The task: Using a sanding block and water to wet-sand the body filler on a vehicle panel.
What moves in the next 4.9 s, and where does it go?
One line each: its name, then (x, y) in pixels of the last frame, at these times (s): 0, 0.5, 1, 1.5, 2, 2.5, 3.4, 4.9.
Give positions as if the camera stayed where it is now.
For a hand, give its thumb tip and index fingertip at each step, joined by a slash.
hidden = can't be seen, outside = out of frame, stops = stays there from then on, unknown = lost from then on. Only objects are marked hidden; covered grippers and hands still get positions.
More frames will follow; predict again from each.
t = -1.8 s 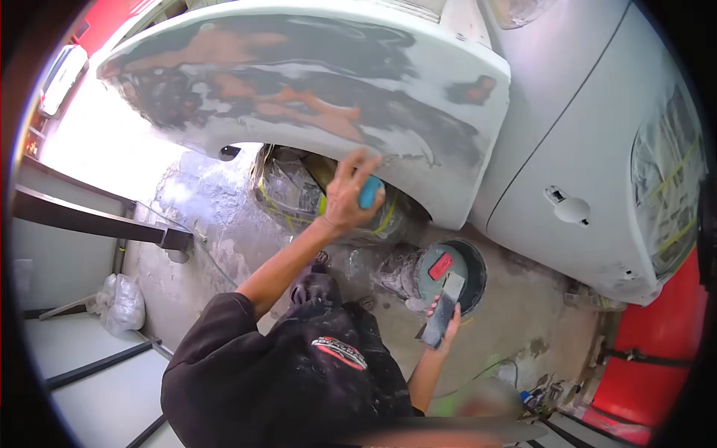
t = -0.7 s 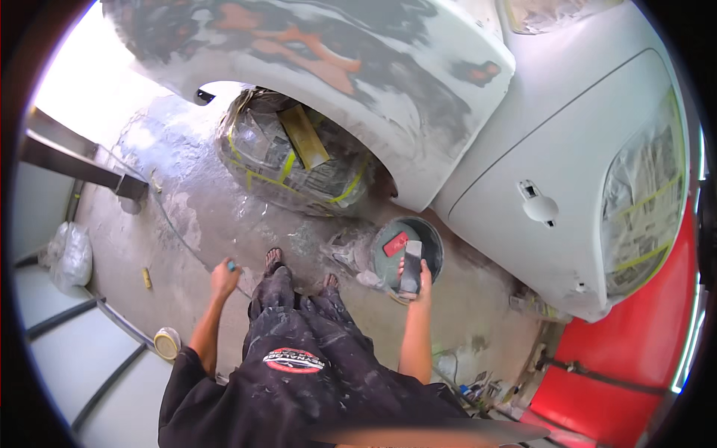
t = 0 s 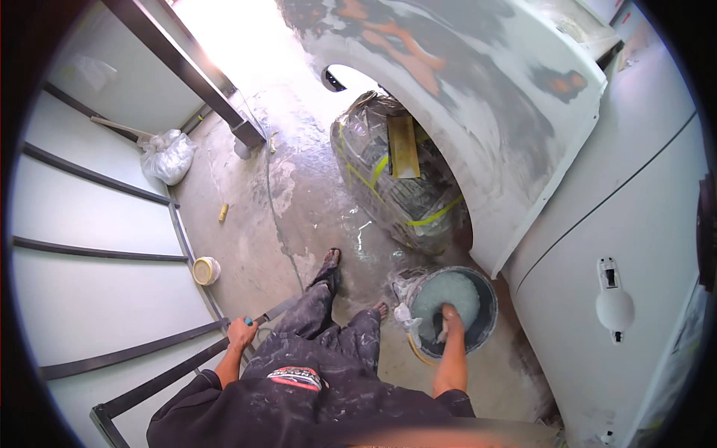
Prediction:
wooden sanding block: (439, 324) (493, 213) (424, 73) (372, 41) (364, 38) (407, 53) (425, 68) (487, 129)
blue sponge: (248, 321) (294, 229) (310, 230) (296, 201) (297, 170) (230, 240) (223, 262) (266, 174)
left hand: (254, 322)/(247, 321) (300, 230)/(298, 223) (318, 228)/(320, 223) (300, 201)/(302, 194) (301, 169)/(303, 162) (234, 239)/(231, 236) (230, 258)/(228, 258) (270, 175)/(272, 167)
right hand: (438, 302)/(436, 308) (492, 232)/(502, 197) (434, 78)/(407, 56) (368, 44)/(351, 31) (364, 44)/(339, 34) (411, 61)/(383, 44) (432, 74)/(400, 53) (487, 133)/(464, 105)

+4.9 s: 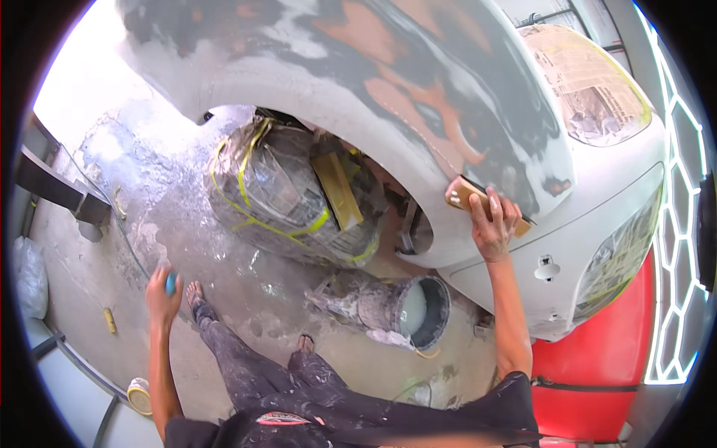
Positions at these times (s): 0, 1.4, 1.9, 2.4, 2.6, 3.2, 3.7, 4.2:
wooden sanding block: (488, 207) (383, 43) (371, 1) (512, 170) (456, 80) (506, 168) outside (453, 78)
blue sponge: (170, 283) (203, 243) (168, 295) (171, 360) (167, 355) (155, 356) (186, 233) (172, 370)
left hand: (177, 281)/(172, 270) (205, 243)/(200, 229) (174, 292)/(167, 284) (173, 356)/(166, 351) (171, 346)/(165, 341) (159, 354)/(151, 348) (184, 237)/(179, 220) (173, 361)/(169, 361)
right hand: (476, 201)/(468, 184) (368, 42)/(354, 6) (337, 4)/outside (490, 155)/(489, 130) (432, 76)/(419, 35) (483, 152)/(484, 128) outside (422, 71)/(412, 27)

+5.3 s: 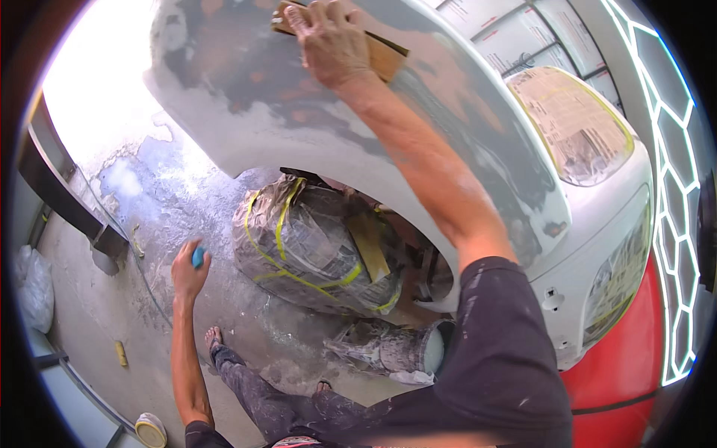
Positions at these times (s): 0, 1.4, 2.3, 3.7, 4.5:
wooden sanding block: (341, 40) (463, 131) (369, 44) (421, 329) (434, 313)
blue sponge: (198, 256) (189, 378) (204, 300) (407, 352) (402, 360)
left hand: (204, 259)/(198, 246) (195, 374)/(189, 368) (209, 301)/(202, 291) (404, 318)/(410, 317) (440, 322)/(434, 299)
right hand: (314, 41)/(304, 4) (439, 123)/(440, 89) (339, 40)/(325, 6) (432, 314)/(401, 302) (417, 352)/(396, 346)

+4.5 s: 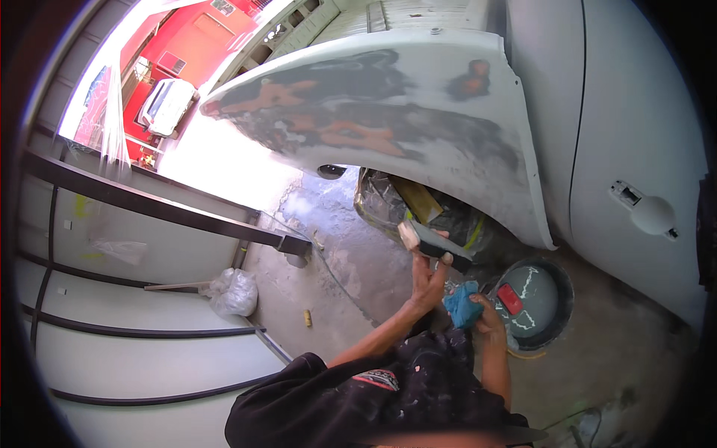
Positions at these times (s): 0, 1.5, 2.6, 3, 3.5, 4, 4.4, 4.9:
wooden sanding block: (435, 245) (313, 136) (271, 135) (302, 121) (322, 125) (323, 122) (254, 129) (283, 122)
blue sponge: (463, 304) (445, 182) (262, 82) (276, 79) (274, 69) (275, 71) (268, 89) (275, 79)
left hand: (448, 256)/(433, 230) (318, 127)/(288, 127) (261, 131)/(245, 128) (295, 113)/(269, 112) (315, 118)/(286, 114) (311, 114)/(284, 111) (244, 122)/(234, 123) (261, 113)/(249, 116)
right hand: (478, 296)/(461, 289) (431, 189)/(447, 191) (264, 92)/(262, 84) (277, 82)/(270, 76) (273, 75)/(269, 69) (276, 78)/(268, 72) (274, 87)/(259, 84) (276, 81)/(264, 81)

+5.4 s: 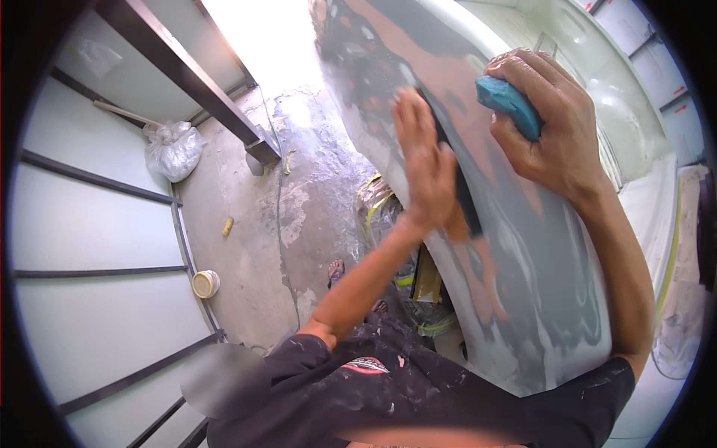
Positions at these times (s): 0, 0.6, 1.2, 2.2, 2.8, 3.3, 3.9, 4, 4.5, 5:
wooden sanding block: (444, 166) (436, 176) (421, 166) (398, 108) (373, 94) (337, 58) (331, 48) (325, 56) (328, 44) (392, 120)
blue sponge: (507, 105) (521, 114) (518, 126) (520, 128) (503, 122) (498, 133) (492, 138) (485, 124) (479, 137) (489, 138)
left hand: (438, 133)/(411, 85) (437, 153)/(416, 103) (424, 163)/(399, 113) (388, 83)/(368, 62) (358, 76)/(343, 58) (323, 42)/(310, 28) (323, 28)/(310, 17) (331, 42)/(313, 26) (321, 26)/(308, 12) (386, 100)/(365, 63)
right hand: (508, 105)/(501, 77) (516, 115)/(507, 88) (513, 127)/(503, 97) (514, 131)/(507, 102) (500, 134)/(491, 105) (489, 142)/(483, 111) (497, 144)/(483, 112) (494, 135)/(479, 106) (488, 143)/(476, 113) (495, 143)/(483, 114)

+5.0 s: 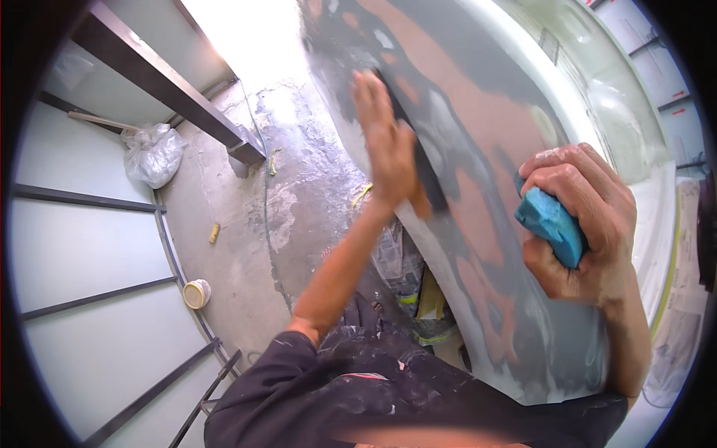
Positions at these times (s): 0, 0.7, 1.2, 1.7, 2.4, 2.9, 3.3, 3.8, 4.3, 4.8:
wooden sanding block: (408, 146) (438, 191) (462, 241) (416, 166) (441, 244) (382, 155) (368, 155) (418, 230) (449, 277) (422, 198)
blue sponge: (550, 225) (557, 231) (549, 214) (554, 205) (542, 209) (535, 203) (553, 222) (541, 224) (543, 207) (526, 194)
left hand: (401, 119)/(377, 72) (438, 177)/(413, 117) (470, 228)/(446, 174) (409, 144)/(383, 117) (443, 225)/(415, 186) (367, 132)/(349, 115) (349, 128)/(335, 114) (417, 212)/(384, 176) (457, 270)/(445, 229) (416, 180)/(389, 145)
right hand: (553, 229)/(550, 196) (548, 232)/(546, 199) (541, 213)/(540, 182) (552, 211)/(545, 182) (540, 216)/(533, 189) (534, 209)/(528, 176) (549, 229)/(536, 196) (545, 226)/(528, 192) (546, 212)/(532, 180) (528, 198)/(522, 169)

